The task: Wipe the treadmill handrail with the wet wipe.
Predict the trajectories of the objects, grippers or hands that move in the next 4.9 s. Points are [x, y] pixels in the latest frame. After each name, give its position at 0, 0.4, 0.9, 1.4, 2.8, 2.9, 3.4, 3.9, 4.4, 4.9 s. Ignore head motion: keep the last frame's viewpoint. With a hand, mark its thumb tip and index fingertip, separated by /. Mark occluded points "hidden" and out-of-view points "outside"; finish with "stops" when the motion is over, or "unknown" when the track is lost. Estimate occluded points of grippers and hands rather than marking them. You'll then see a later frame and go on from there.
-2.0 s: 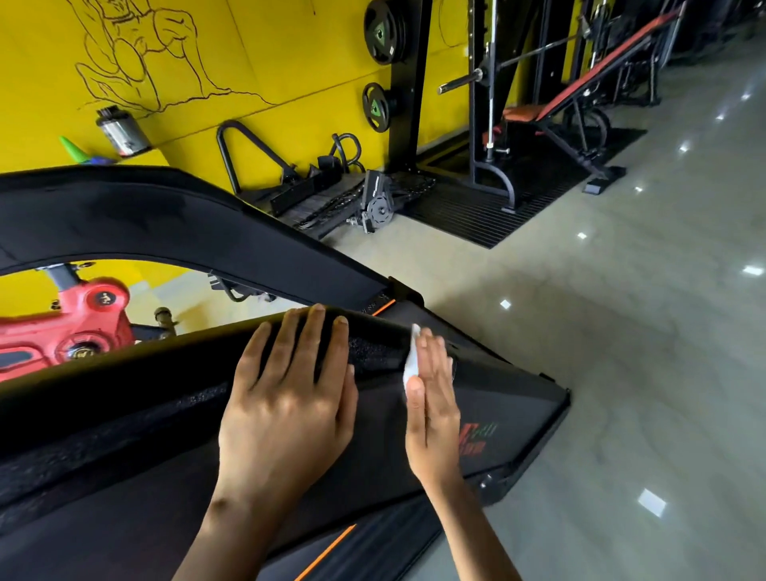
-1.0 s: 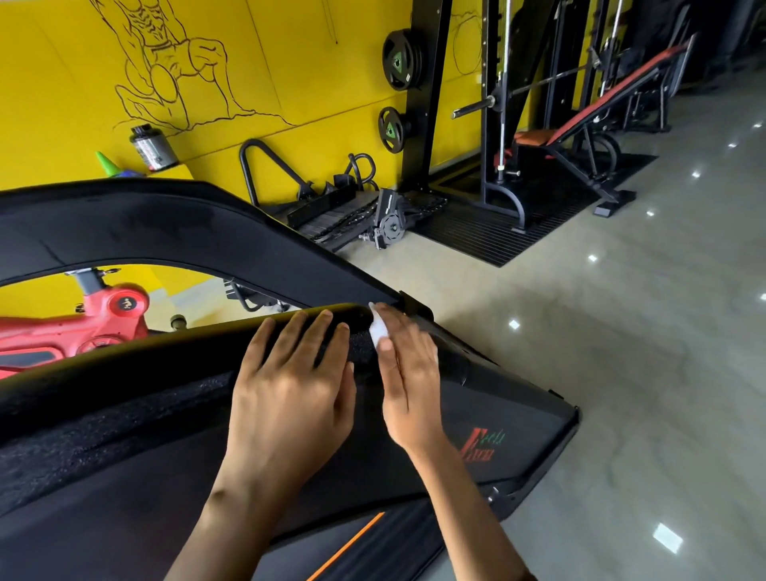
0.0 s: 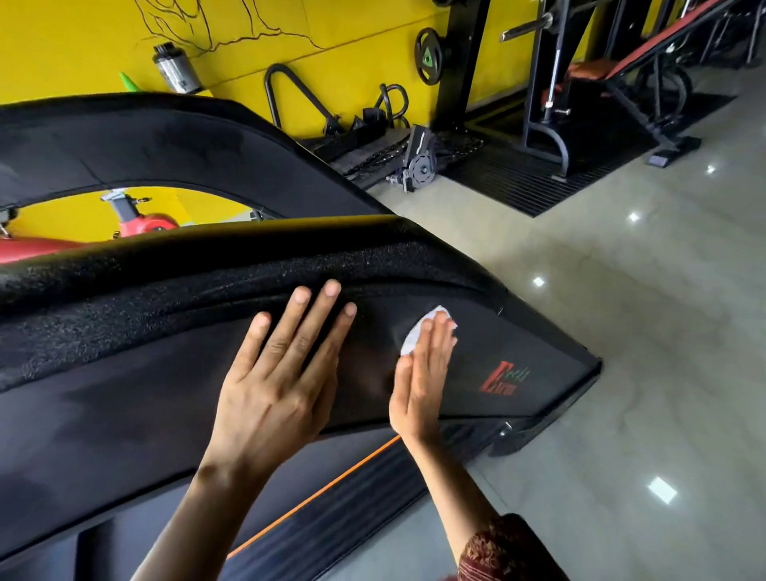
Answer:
white wet wipe: [425, 328] [429, 351] [480, 337] [435, 361] [301, 430] [323, 417] [321, 424] [287, 405] [393, 319] [313, 330]
left hand: [320, 347]/[339, 297] [331, 354]/[346, 306] [352, 353]/[370, 308] [329, 390]/[348, 346] [242, 443]/[245, 403] [233, 446]/[235, 405] [200, 464]/[192, 424] [190, 449]/[171, 409] [202, 427]/[181, 385] [181, 438]/[144, 405]
right hand: [417, 346]/[441, 308] [426, 368]/[446, 334] [468, 345]/[492, 322] [420, 377]/[446, 347] [303, 448]/[285, 412] [326, 420]/[312, 382] [310, 445]/[305, 409] [270, 432]/[254, 394] [373, 342]/[409, 307] [282, 364]/[312, 311]

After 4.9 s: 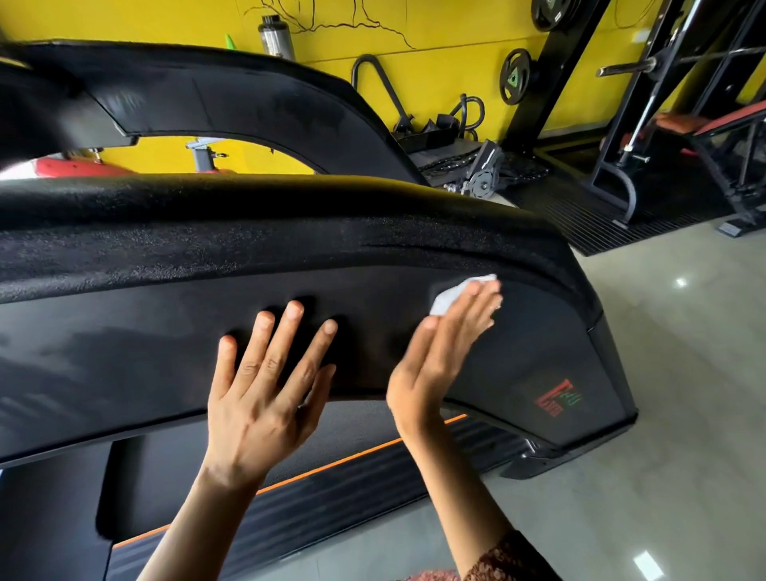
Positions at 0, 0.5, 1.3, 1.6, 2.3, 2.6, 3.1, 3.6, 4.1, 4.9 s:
white wet wipe: [460, 295] [282, 315] [199, 312] [369, 286] [313, 380] [181, 410] [25, 426] outside outside outside
left hand: [320, 360]/[318, 321] [235, 388]/[189, 345] [156, 399]/[82, 356] [179, 389]/[120, 343] [168, 412]/[127, 372] [108, 426]/[53, 389] outside outside outside outside
right hand: [423, 319]/[462, 278] [257, 347]/[279, 291] [181, 345]/[185, 285] [371, 311]/[399, 265] [302, 401]/[314, 357] [157, 437]/[155, 379] [15, 452]/outside outside outside outside

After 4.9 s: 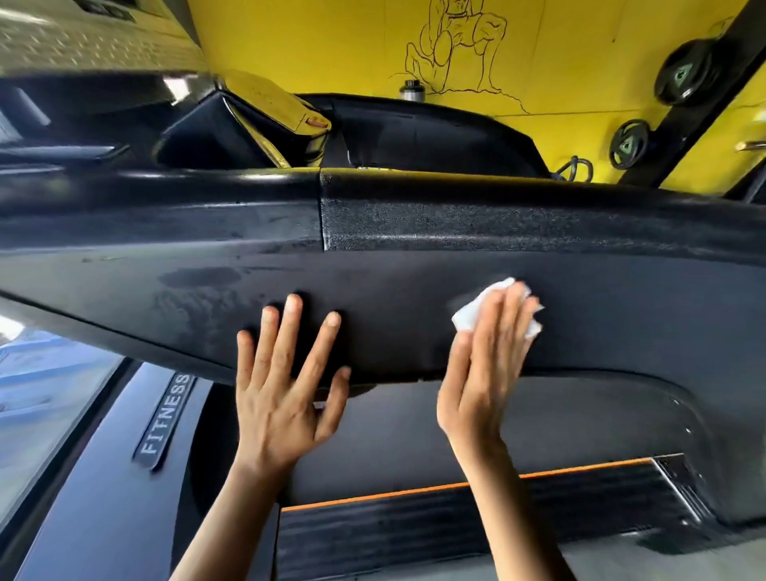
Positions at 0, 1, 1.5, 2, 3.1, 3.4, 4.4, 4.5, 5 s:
white wet wipe: [491, 308] [302, 378] [268, 344] [318, 283] [68, 289] [78, 298] outside outside [147, 194]
left hand: [341, 360]/[332, 308] [258, 375]/[237, 327] [219, 362]/[187, 310] [233, 342]/[190, 290] [58, 342]/outside [57, 335]/outside [24, 306]/outside [26, 298]/outside [91, 243]/[48, 192]
right hand: [471, 325]/[496, 280] [292, 402]/[279, 361] [263, 359]/[243, 314] [312, 308]/[301, 259] [59, 326]/[17, 262] [87, 336]/[39, 280] outside outside/[1, 174] [150, 213]/[161, 168]

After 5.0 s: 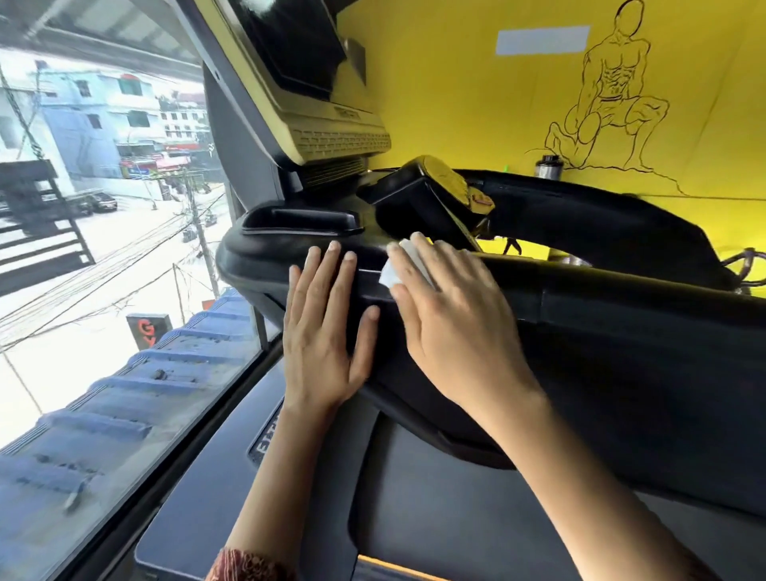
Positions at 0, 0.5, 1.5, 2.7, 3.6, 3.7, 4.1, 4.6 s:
white wet wipe: [403, 264] [647, 314] outside outside outside outside outside outside
left hand: [365, 294]/[341, 253] [593, 322]/[564, 271] outside outside outside outside outside outside
right hand: [408, 279]/[412, 245] [684, 339]/[679, 293] outside outside outside outside outside outside

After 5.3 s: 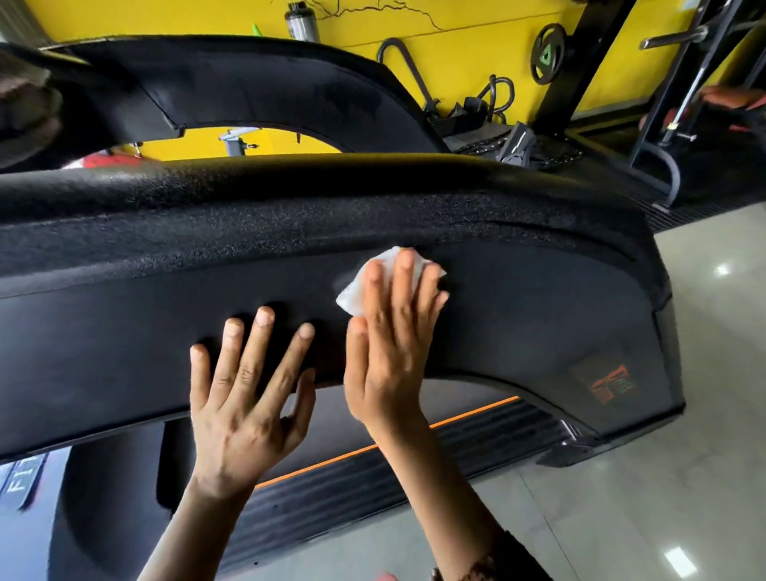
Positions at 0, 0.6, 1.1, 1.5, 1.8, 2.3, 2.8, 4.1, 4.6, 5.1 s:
white wet wipe: [383, 281] [238, 362] [195, 323] [195, 323] [27, 334] [75, 426] outside outside outside outside
left hand: [299, 365]/[299, 325] [152, 400]/[111, 361] [73, 421]/[1, 387] [66, 420]/outside [43, 422]/outside outside outside outside outside outside
right hand: [352, 327]/[359, 274] [243, 378]/[235, 333] [191, 351]/[182, 298] [186, 350]/[183, 289] [14, 373]/outside [74, 458]/[56, 402] [4, 438]/[3, 377] outside outside outside

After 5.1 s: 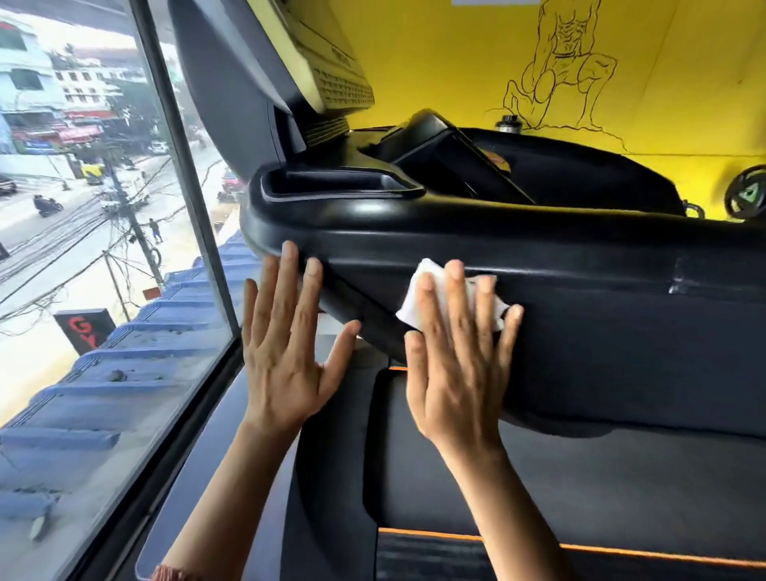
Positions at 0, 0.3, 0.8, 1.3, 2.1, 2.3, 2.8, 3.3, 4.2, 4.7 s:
white wet wipe: [443, 298] [367, 273] [565, 246] [626, 243] outside outside outside outside outside outside
left hand: [349, 315]/[313, 255] [347, 298]/[314, 234] [384, 275]/[367, 218] [472, 268]/[459, 218] outside outside outside outside outside outside
right hand: [418, 328]/[434, 271] [361, 294]/[361, 239] [553, 270]/[579, 212] [594, 266]/[599, 215] outside outside outside outside outside outside

